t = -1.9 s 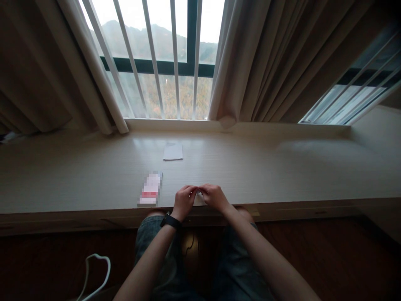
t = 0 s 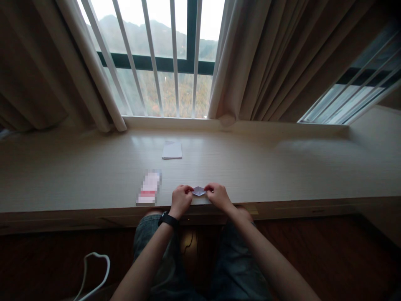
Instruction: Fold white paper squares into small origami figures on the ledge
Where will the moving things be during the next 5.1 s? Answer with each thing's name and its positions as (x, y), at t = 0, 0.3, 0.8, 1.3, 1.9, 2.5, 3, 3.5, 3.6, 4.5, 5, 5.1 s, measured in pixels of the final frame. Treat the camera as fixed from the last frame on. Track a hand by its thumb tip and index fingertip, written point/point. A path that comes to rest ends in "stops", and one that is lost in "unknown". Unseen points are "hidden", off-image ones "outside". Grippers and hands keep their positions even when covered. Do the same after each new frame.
left hand: (189, 191)/(194, 191) (191, 191)/(196, 190) (193, 190)/(194, 191) (193, 190)/(195, 190) (194, 191)/(196, 191) (194, 192)/(198, 189) (193, 191)/(194, 194) (193, 191)/(194, 189) (194, 193)/(194, 189) (193, 191)/(194, 184) (198, 190)/(196, 186) (198, 190)/(196, 187)
right hand: (209, 191)/(203, 191) (205, 192)/(201, 192) (199, 192)/(203, 190) (201, 192)/(202, 190) (202, 193)/(199, 193) (198, 194)/(198, 196) (199, 194)/(198, 193) (197, 192)/(194, 192) (197, 192)/(194, 194) (197, 190)/(197, 185) stops

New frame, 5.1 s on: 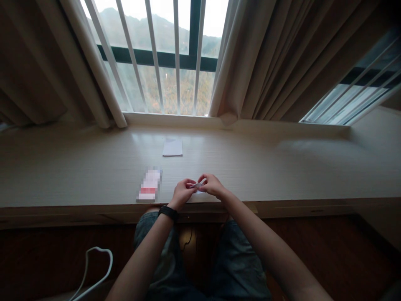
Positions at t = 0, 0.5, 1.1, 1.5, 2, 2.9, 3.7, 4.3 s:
left hand: (199, 188)/(197, 184) (197, 187)/(196, 184) (191, 185)/(196, 182) (193, 190)/(197, 188) (195, 191)/(197, 189) (193, 189)/(195, 189) (196, 189)/(198, 186) (188, 185)/(193, 178)
right hand: (200, 190)/(198, 183) (200, 185)/(197, 179) (204, 189)/(200, 190) (201, 190)/(199, 189) (205, 190)/(200, 187) (207, 189)/(202, 187) (203, 186)/(201, 186) (203, 181)/(200, 183)

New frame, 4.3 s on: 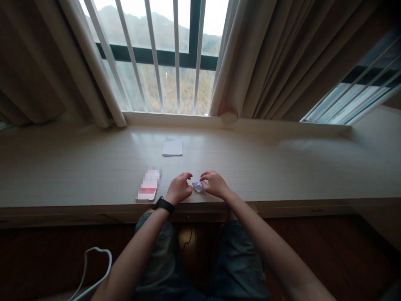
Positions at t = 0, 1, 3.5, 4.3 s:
small white origami figure: (198, 186) (224, 155) (228, 149) (221, 146)
left hand: (188, 185)/(193, 178) (188, 214)/(195, 210) unknown
right hand: (203, 181)/(200, 182) (226, 154)/(224, 154) (224, 178)/(222, 177) (223, 150)/(224, 151)

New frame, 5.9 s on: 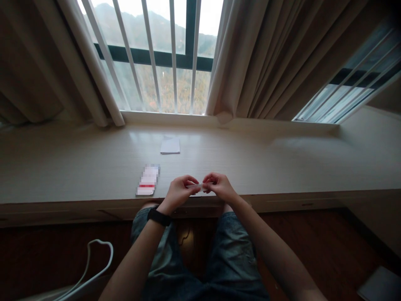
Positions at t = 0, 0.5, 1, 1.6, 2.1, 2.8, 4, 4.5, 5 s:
left hand: (202, 189)/(199, 185) (198, 180)/(196, 180) (193, 184)/(194, 183) (193, 194)/(197, 184) (191, 195)/(195, 185) (189, 194)/(194, 184) (186, 194)/(193, 186) (187, 190)/(188, 179) (192, 185)/(192, 183)

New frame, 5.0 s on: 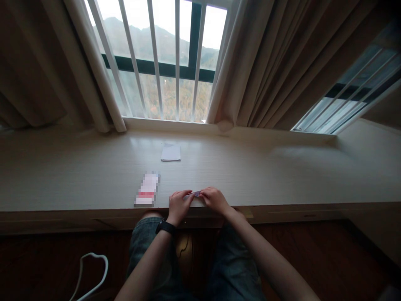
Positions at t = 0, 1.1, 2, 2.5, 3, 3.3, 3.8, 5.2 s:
small white origami figure: (196, 194) (196, 191) (196, 191) (197, 193) (198, 194) (198, 195) (199, 192) (216, 149)
left hand: (194, 194)/(193, 192) (198, 191)/(196, 185) (198, 192)/(195, 187) (197, 195)/(198, 190) (199, 195)/(199, 189) (199, 196)/(199, 190) (200, 192)/(198, 187) (188, 192)/(191, 187)
right hand: (201, 195)/(199, 197) (198, 192)/(196, 191) (201, 192)/(198, 191) (200, 195)/(197, 190) (199, 196)/(198, 190) (198, 195)/(198, 190) (202, 191)/(202, 186) (218, 148)/(218, 150)

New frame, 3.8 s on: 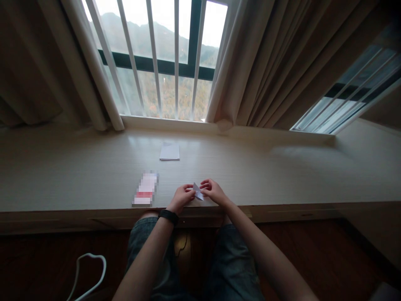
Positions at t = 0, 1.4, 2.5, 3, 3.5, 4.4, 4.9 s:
small white origami figure: (198, 192) (215, 150) (221, 148) stops
left hand: (199, 192)/(197, 187) (187, 192)/(190, 187) unknown
right hand: (201, 191)/(201, 186) (217, 148)/(217, 149) (225, 153)/(225, 151) (226, 151)/(225, 146) (221, 149)/(225, 146) (226, 148)/(225, 143) (173, 159)/(173, 156)

